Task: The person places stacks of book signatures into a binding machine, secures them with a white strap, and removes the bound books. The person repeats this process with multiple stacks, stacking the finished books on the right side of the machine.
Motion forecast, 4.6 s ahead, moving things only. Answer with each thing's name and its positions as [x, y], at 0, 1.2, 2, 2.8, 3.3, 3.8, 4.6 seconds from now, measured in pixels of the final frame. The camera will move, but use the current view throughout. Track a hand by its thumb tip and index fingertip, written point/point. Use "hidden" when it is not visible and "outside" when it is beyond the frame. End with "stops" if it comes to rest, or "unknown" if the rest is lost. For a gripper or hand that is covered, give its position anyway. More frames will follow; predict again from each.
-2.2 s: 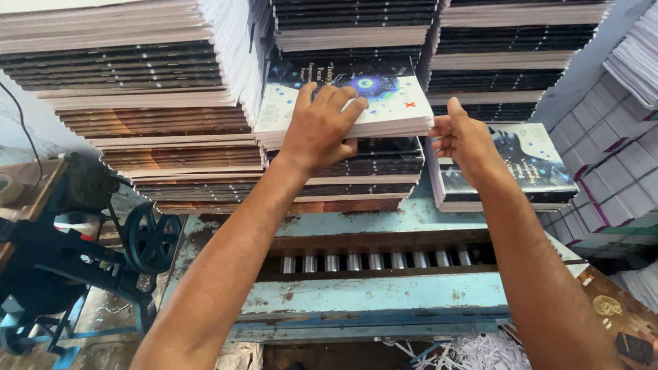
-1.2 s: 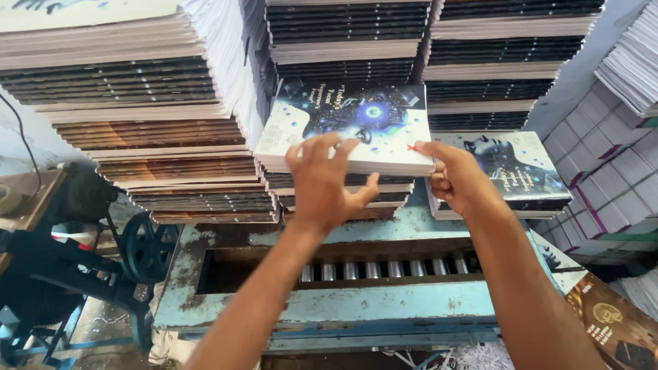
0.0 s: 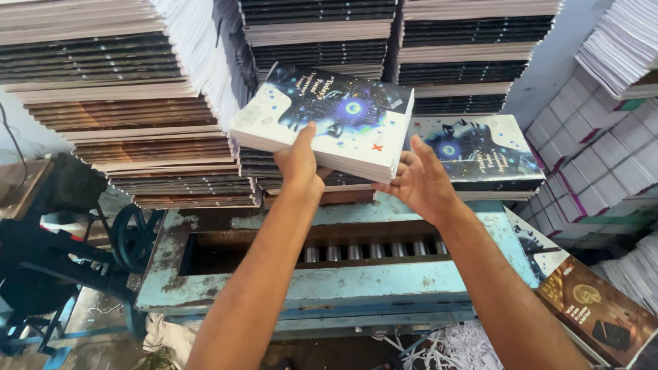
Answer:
bundle of blue-and-white notebooks: [327, 118] [455, 197] [375, 237] [369, 244] [377, 236] [374, 237] [367, 237]
left hand: [312, 125]/[303, 133] [427, 201]/[431, 172] [378, 246]/[392, 221] [385, 253]/[393, 231] [338, 255]/[308, 208] [335, 255]/[326, 214] [342, 244]/[343, 217]
right hand: [420, 138]/[382, 152] [432, 250]/[435, 213] [436, 259]/[435, 226] [422, 253]/[414, 225] [434, 249]/[435, 205] [422, 252]/[421, 195] [387, 250]/[388, 205]

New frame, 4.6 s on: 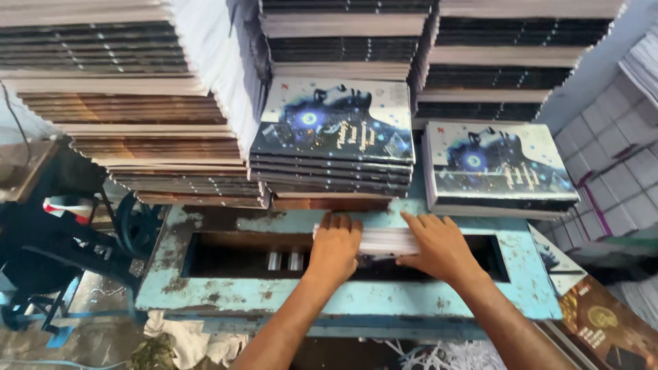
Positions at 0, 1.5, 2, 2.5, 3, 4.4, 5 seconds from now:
bundle of blue-and-white notebooks: [378, 243] [338, 242] [359, 242] [362, 242] [360, 243] [368, 244] [369, 245]
left hand: [352, 247]/[354, 220] [318, 256]/[309, 237] [339, 254]/[334, 240] [359, 264]/[351, 229] [377, 254]/[368, 229] [369, 257]/[367, 232] [369, 258]/[367, 232]
right hand: [398, 258]/[403, 211] [372, 254]/[371, 230] [394, 257]/[395, 231] [399, 258]/[400, 231] [399, 256]/[401, 232] [381, 339]/[376, 336] [376, 331]/[375, 323]

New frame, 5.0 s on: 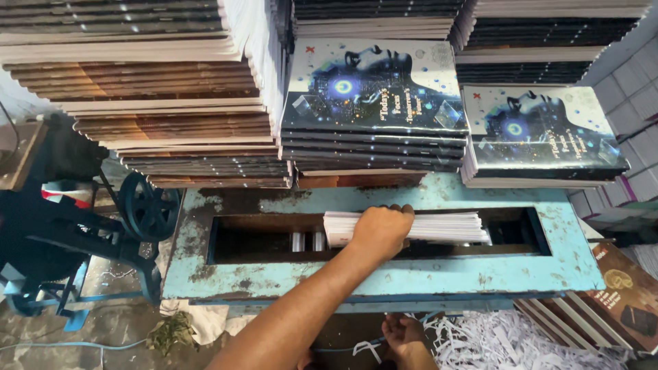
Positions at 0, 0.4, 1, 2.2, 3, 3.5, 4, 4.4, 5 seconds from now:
left hand: [405, 242]/[403, 214] [402, 240]/[401, 213] [401, 241]/[401, 216] [389, 247]/[383, 211] [383, 246]/[376, 219] stops
right hand: [400, 312]/[398, 304] [400, 309]/[399, 299] [406, 327]/[398, 329] [411, 248]/[414, 215] [407, 249]/[413, 220] [411, 247]/[416, 219] [411, 245]/[416, 217] [411, 249]/[408, 206] [411, 248]/[415, 219]

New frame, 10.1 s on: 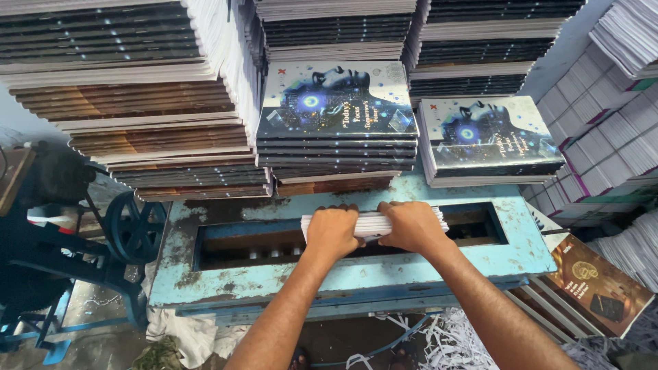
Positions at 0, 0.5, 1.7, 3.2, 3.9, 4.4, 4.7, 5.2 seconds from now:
bundle of blue-and-white notebooks: [373, 225] [373, 225] [373, 225] [391, 227] [463, 220] [507, 236] [502, 237] [540, 206]
left hand: [362, 243]/[351, 218] [363, 243]/[351, 219] [362, 244]/[351, 218] [314, 234]/[292, 214] [431, 248]/[407, 224] [488, 268]/[455, 243] [484, 243]/[450, 217] [479, 183]/[450, 164]
right hand: [382, 241]/[384, 213] [382, 241]/[385, 214] [382, 241]/[384, 214] [392, 241]/[393, 216] [485, 241]/[476, 201] [504, 269]/[480, 243] [508, 273]/[486, 245] [546, 242]/[537, 216]

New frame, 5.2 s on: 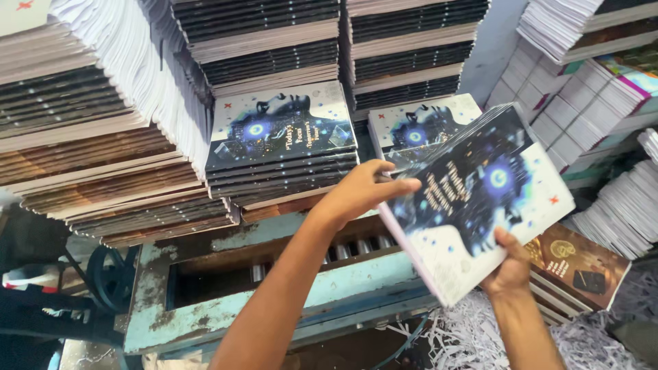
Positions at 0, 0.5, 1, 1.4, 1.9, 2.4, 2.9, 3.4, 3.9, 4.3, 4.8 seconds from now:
bundle of blue-and-white notebooks: [476, 200] [471, 123] [448, 124] [449, 123] [437, 131] stops
bundle of blue-and-white notebooks: [282, 134] [282, 134] [282, 134] [282, 134] [282, 134] [282, 134] [290, 134] [291, 134] [320, 165] [338, 176] [305, 144]
left hand: [413, 188]/[392, 172] [364, 239]/[358, 227] [348, 249]/[343, 238] [355, 247]/[352, 237] [316, 223]/[311, 209] [277, 217]/[281, 206] [236, 206]/[217, 182] [245, 191]/[234, 167] [250, 196]/[259, 203] [274, 218]/[273, 210] [246, 172]/[250, 177]
right hand: [495, 233]/[487, 208] [481, 141]/[475, 133] [449, 130]/[446, 131] [453, 126]/[447, 134] [422, 134]/[420, 160] [383, 119]/[370, 152] [386, 112]/[372, 148] [352, 110]/[351, 133] [377, 149]/[377, 157] [398, 179]/[389, 160] [365, 147]/[360, 136]

